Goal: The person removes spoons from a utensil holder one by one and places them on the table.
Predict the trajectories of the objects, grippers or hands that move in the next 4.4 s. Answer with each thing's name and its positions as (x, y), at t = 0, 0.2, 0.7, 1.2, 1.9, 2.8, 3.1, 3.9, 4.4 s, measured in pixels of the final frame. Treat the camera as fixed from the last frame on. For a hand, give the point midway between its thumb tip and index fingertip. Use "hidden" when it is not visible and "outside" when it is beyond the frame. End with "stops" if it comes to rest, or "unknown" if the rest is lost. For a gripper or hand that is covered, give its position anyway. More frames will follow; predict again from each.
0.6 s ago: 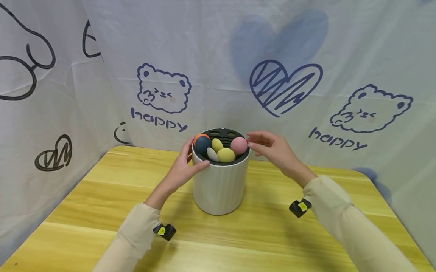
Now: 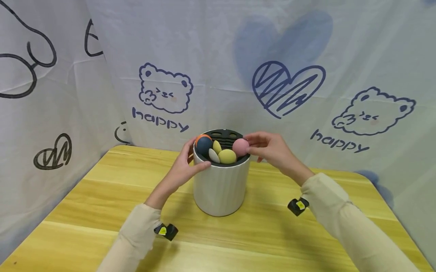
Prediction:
pink spoon: (240, 147) (240, 148) (233, 147) (235, 139) (240, 129) (255, 102) (259, 100) (264, 128) (262, 149)
right hand: (242, 144) (241, 145) (235, 146) (237, 137) (242, 126) (260, 90) (265, 86) (264, 113) (261, 135)

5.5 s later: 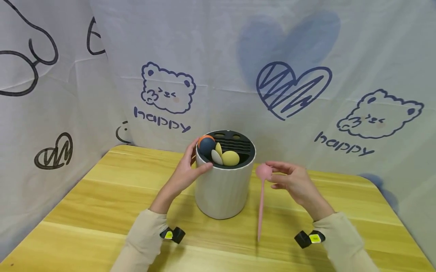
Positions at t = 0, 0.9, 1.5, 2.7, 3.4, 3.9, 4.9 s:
pink spoon: (262, 191) (260, 206) (258, 215) (257, 219) stops
right hand: (262, 169) (260, 181) (256, 191) (258, 195) (264, 184) (265, 177) (256, 166)

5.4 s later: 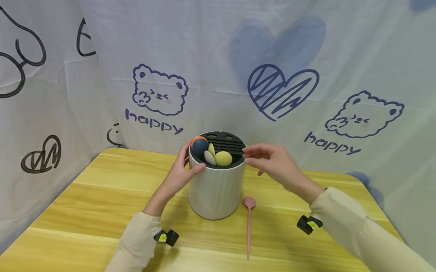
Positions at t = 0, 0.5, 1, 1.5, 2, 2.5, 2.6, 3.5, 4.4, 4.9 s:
yellow spoon: (223, 159) (223, 159) (223, 158) (223, 153) (224, 144) (228, 134) (228, 133) (244, 119) (246, 136) (249, 160)
right hand: (241, 156) (230, 157) (222, 160) (222, 152) (224, 141) (232, 126) (233, 124) (248, 107) (247, 119) (250, 142)

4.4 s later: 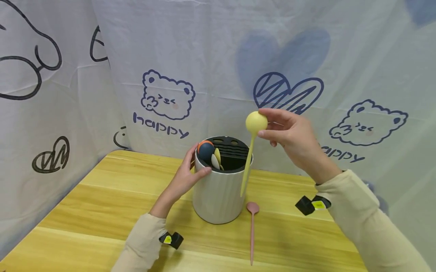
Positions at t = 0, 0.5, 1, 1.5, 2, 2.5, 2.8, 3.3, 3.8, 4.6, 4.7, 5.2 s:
yellow spoon: (253, 140) (255, 164) (256, 181) (259, 186) (263, 203) (265, 209) (267, 212) (271, 218) (270, 223) (270, 228) stops
right hand: (254, 124) (256, 146) (257, 160) (259, 165) (261, 178) (263, 185) (265, 187) (267, 192) (267, 198) (265, 203) stops

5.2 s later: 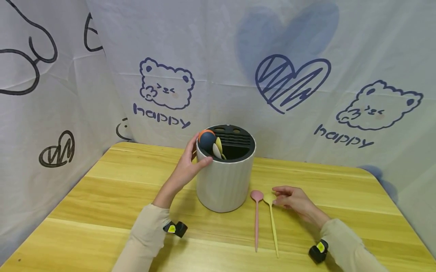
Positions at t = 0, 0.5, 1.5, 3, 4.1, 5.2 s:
right hand: (269, 192) (270, 191) (271, 170) (231, 142) (217, 147) (217, 154)

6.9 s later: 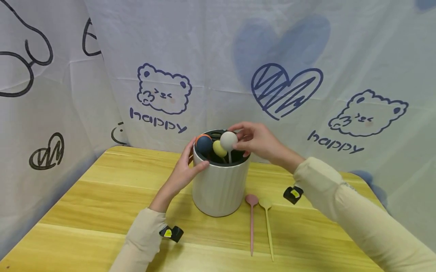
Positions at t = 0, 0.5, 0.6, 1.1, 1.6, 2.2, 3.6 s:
white spoon: (229, 144) (231, 137) (232, 136) (236, 129) (242, 120) (249, 115) (255, 160)
right hand: (229, 139) (232, 128) (233, 126) (240, 117) (246, 107) (254, 100) (256, 141)

